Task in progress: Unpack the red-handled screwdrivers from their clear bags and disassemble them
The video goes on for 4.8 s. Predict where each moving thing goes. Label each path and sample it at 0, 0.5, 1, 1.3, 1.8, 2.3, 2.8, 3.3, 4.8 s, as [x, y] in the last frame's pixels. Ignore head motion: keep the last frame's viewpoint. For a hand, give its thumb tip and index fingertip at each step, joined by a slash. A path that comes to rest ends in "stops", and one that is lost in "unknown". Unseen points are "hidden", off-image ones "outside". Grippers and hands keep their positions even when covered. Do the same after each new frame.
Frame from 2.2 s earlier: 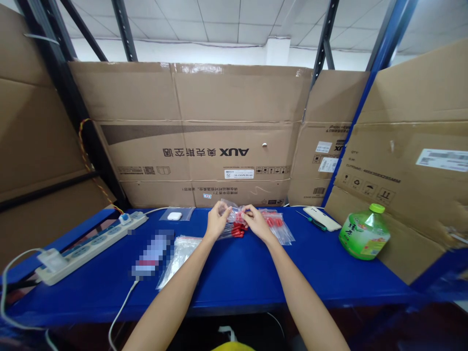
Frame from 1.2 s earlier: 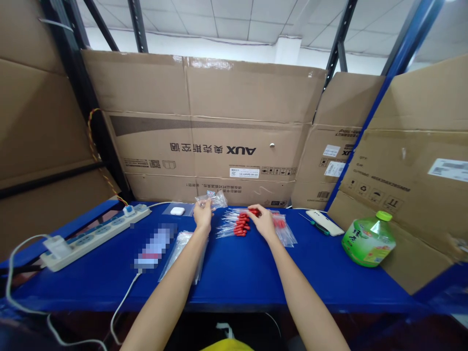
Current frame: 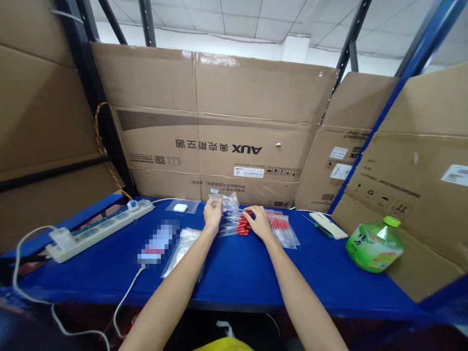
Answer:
clear zip bag: [226, 203] [235, 205] [239, 204] [242, 209] [241, 212] [234, 206] [236, 204] [237, 213] [240, 237]
left hand: [222, 200]/[220, 200] [233, 200]/[230, 200] [232, 196]/[227, 196] [238, 202]/[234, 199] [229, 196]/[229, 204] [217, 194]/[220, 198] [219, 193]/[221, 196] [229, 196]/[231, 195] [246, 211]/[245, 215]
right hand: [245, 213]/[243, 212] [248, 209]/[252, 202] [253, 206]/[254, 203] [258, 204]/[256, 204] [258, 204]/[257, 207] [249, 212]/[249, 210] [252, 208]/[252, 205] [251, 209]/[251, 213] [246, 215]/[246, 218]

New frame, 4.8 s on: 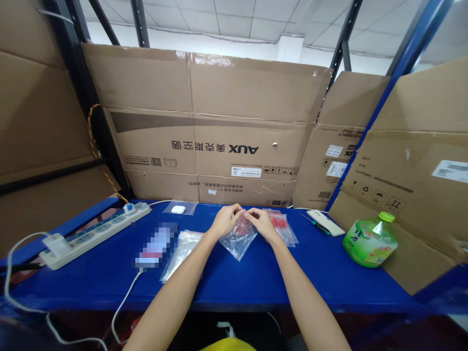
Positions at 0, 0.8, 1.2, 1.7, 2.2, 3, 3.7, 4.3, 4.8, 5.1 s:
clear zip bag: [238, 237] [238, 233] [238, 232] [237, 228] [238, 227] [237, 223] [229, 219] [187, 253] stops
red-handled screwdriver: hidden hidden hidden hidden hidden hidden hidden hidden [271, 224] [270, 208]
left hand: [244, 211]/[243, 215] [244, 211]/[244, 214] [244, 210]/[244, 213] [244, 209]/[245, 212] [243, 207]/[243, 211] [237, 201]/[238, 208] [227, 198]/[223, 207] [189, 222]/[183, 216] [244, 195]/[243, 201] [244, 203]/[242, 210]
right hand: [245, 215]/[244, 218] [245, 214]/[245, 217] [246, 213]/[246, 217] [247, 212]/[248, 217] [248, 211]/[247, 214] [250, 208]/[249, 212] [263, 201]/[260, 211] [276, 214]/[283, 211] [278, 215]/[277, 215] [281, 201]/[281, 203]

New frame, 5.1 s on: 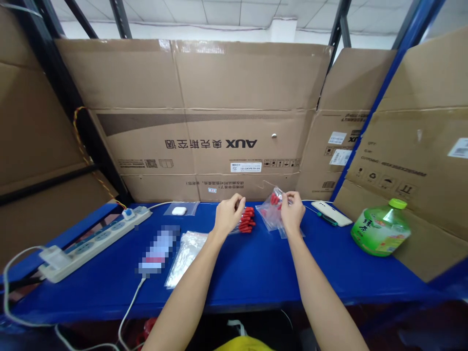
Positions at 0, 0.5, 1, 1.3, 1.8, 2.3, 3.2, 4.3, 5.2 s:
clear zip bag: [272, 210] [245, 203] [242, 207] [246, 213] [251, 211] [246, 210] stops
red-handled screwdriver: [273, 203] [248, 202] [245, 210] [246, 214] [250, 213] [246, 210] [249, 203] stops
left hand: [245, 201]/[244, 207] [252, 204]/[250, 206] [246, 201]/[241, 207] [243, 202]/[243, 207] [245, 201]/[247, 207] [240, 200]/[240, 203] [249, 210]/[250, 198] [248, 209]/[249, 203] [250, 210]/[248, 205]
right hand: [284, 196]/[284, 197] [258, 200]/[259, 195] [246, 208]/[246, 206] [247, 207]/[249, 211] [255, 201]/[257, 206] [251, 214]/[253, 208] [257, 205]/[256, 195] [252, 209]/[252, 200] [252, 211]/[253, 198]

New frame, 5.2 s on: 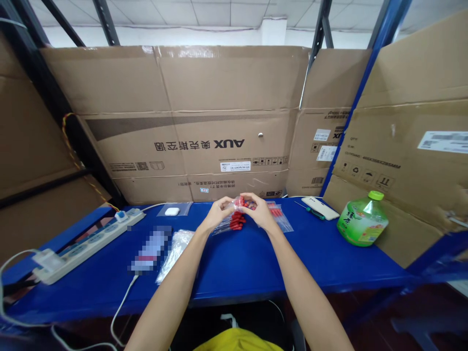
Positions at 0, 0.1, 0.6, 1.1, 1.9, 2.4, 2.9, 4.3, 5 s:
clear zip bag: [235, 206] [235, 206] [235, 205] [206, 193] [212, 195] [214, 195] [233, 200] [231, 219] [229, 223]
red-handled screwdriver: [239, 203] [240, 203] [241, 202] [236, 206] [233, 217] [233, 217] hidden hidden hidden
left hand: [238, 207]/[237, 203] [238, 208]/[238, 206] [235, 204]/[239, 200] [205, 194]/[204, 192] [216, 198]/[212, 193] [219, 200]/[213, 191] [238, 208]/[233, 189] [229, 198]/[230, 205] [233, 202]/[234, 206]
right hand: [240, 208]/[241, 196] [240, 208]/[241, 198] [243, 201]/[250, 197] [237, 207]/[239, 204] [231, 223]/[231, 221] [232, 220]/[234, 219] [242, 200]/[245, 196] [241, 201]/[244, 206] [238, 206]/[237, 208]

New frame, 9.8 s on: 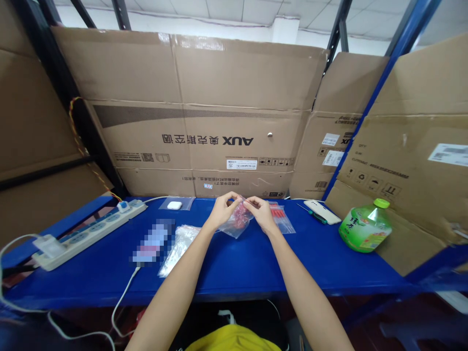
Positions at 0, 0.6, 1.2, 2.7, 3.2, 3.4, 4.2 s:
clear zip bag: [237, 218] [237, 217] [235, 215] [237, 217] [238, 216] [235, 213] [191, 248]
left hand: [242, 200]/[242, 202] [242, 199]/[241, 201] [240, 197]/[238, 201] [244, 201]/[245, 202] [241, 197]/[240, 199] [237, 194]/[236, 199] [186, 223]/[185, 220]
right hand: [244, 203]/[244, 205] [245, 203]/[246, 204] [246, 202]/[246, 203] [245, 202]/[245, 203] [247, 201]/[247, 203] [247, 200]/[246, 203] [263, 192]/[253, 197]

